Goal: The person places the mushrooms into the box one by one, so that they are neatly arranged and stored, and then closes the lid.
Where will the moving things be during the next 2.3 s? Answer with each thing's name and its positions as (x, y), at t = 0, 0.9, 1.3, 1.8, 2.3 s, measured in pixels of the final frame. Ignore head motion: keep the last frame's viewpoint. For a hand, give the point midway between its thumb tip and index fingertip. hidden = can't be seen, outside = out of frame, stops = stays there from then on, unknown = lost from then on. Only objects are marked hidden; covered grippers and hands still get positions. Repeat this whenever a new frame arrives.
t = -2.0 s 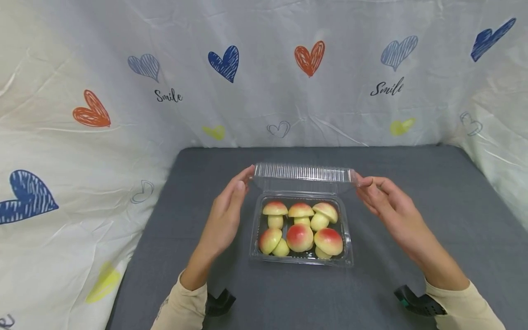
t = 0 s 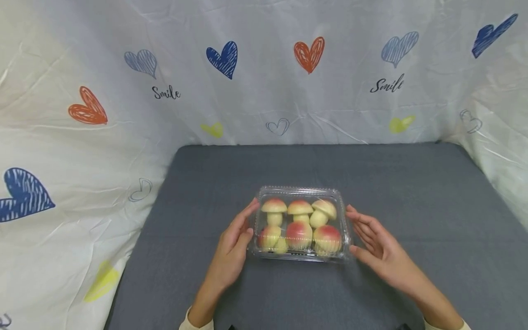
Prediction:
left hand: (253, 218) (250, 229) (253, 251) stops
right hand: (348, 233) (345, 238) (346, 263) stops

